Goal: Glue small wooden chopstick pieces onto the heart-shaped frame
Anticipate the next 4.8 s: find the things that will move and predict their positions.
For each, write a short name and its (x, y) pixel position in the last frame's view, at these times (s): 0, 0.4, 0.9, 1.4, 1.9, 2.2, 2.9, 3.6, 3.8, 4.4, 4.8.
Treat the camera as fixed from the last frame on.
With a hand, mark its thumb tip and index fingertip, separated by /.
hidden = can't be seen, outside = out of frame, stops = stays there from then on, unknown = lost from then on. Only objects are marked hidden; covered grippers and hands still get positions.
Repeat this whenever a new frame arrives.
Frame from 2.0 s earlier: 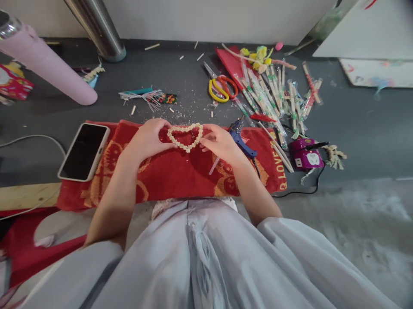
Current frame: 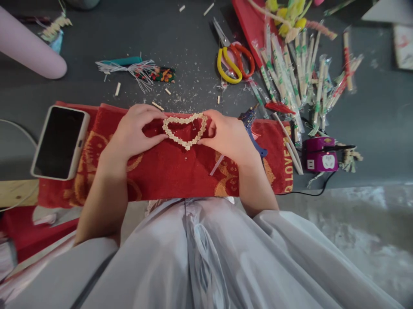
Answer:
heart-shaped frame of wooden chopstick pieces: (185, 130) (182, 119) (180, 117) (180, 117) (180, 116) (180, 117) (179, 116) (179, 116) (179, 116) (180, 117) (180, 112)
left hand: (169, 135)/(167, 119) (161, 126)/(161, 101) (164, 127)/(157, 97) (163, 127)/(156, 96) (163, 127)/(156, 96) (164, 128)/(155, 96) (164, 127)/(154, 95) (163, 127)/(154, 97) (162, 126)/(156, 97) (163, 128)/(156, 97) (160, 126)/(151, 92)
right hand: (202, 139)/(200, 118) (199, 132)/(200, 103) (197, 131)/(198, 96) (197, 131)/(197, 98) (196, 130)/(197, 94) (195, 130)/(197, 94) (195, 131)/(197, 96) (193, 131)/(196, 97) (192, 131)/(197, 97) (194, 132)/(196, 96) (194, 129)/(201, 88)

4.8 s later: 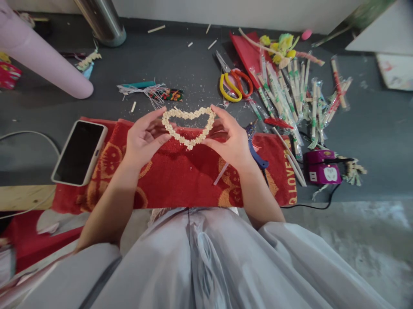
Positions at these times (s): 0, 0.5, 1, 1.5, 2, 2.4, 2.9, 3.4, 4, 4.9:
right hand: (200, 141)/(207, 107) (199, 135)/(209, 103) (202, 139)/(201, 120) stops

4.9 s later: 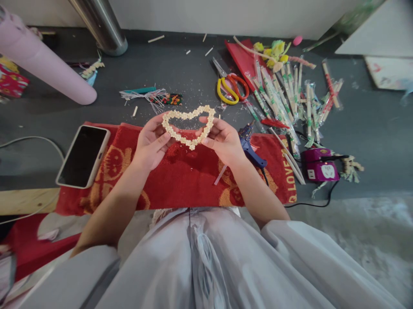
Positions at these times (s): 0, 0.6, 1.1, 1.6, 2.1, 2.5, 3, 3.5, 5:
heart-shaped frame of wooden chopstick pieces: (189, 126) (189, 126) (189, 127) (188, 127) (187, 128) (187, 129) (188, 130) (190, 136) (188, 138)
left hand: (170, 134)/(167, 117) (170, 135)/(167, 116) (170, 135)/(167, 116) (169, 135)/(166, 116) (169, 135)/(166, 116) (173, 131)/(170, 116) (177, 133)/(172, 119) (177, 137)/(173, 123) (180, 138)/(171, 124)
right hand: (200, 141)/(198, 121) (200, 142)/(198, 121) (199, 142)/(199, 121) (199, 143)/(198, 122) (198, 143)/(198, 122) (196, 142)/(198, 131) (200, 142)/(204, 126) (198, 151)/(202, 121) (197, 148)/(194, 150)

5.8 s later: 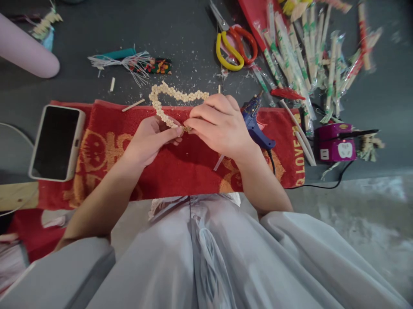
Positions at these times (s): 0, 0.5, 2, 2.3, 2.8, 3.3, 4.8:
left hand: (189, 134)/(180, 130) (186, 130)/(179, 133) (183, 130)/(177, 135) (183, 132)/(177, 134) (186, 133)/(177, 135) (184, 136)/(177, 137) (189, 135)/(180, 138)
right hand: (192, 124)/(188, 126) (189, 126)/(184, 127) (189, 125)/(182, 127) (189, 126)/(183, 127) (190, 127)/(180, 126) (190, 128)/(179, 127) (189, 128)/(183, 128)

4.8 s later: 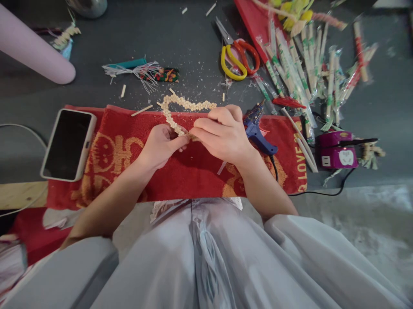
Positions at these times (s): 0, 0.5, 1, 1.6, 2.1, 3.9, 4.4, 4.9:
heart-shaped frame of wooden chopstick pieces: (188, 118) (184, 111) (186, 114) (187, 116) (187, 112) (190, 125) stops
left hand: (195, 139)/(186, 142) (194, 130)/(185, 131) (194, 134)/(184, 136) (192, 135)/(186, 136) (194, 132)/(186, 133) (151, 129)/(150, 132) (171, 134)/(170, 129) (185, 145)/(187, 140)
right hand: (195, 133)/(189, 132) (196, 129)/(191, 122) (198, 127)/(194, 128) (198, 129)/(195, 131) (197, 126)/(195, 129) (209, 155)/(212, 161) (212, 143)/(213, 144) (207, 134)/(200, 136)

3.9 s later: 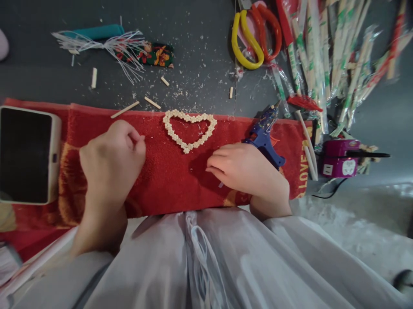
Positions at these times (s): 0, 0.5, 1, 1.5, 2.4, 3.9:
left hand: (139, 138)/(139, 139) (165, 145)/(164, 135) (183, 154)/(184, 144) (183, 154)/(184, 144) (184, 155)/(184, 144) (187, 155)/(184, 149)
right hand: (211, 167)/(214, 172) (215, 153)/(215, 152) (209, 143)/(200, 141) (208, 141)/(201, 141) (208, 140)/(203, 144) (204, 139)/(199, 143)

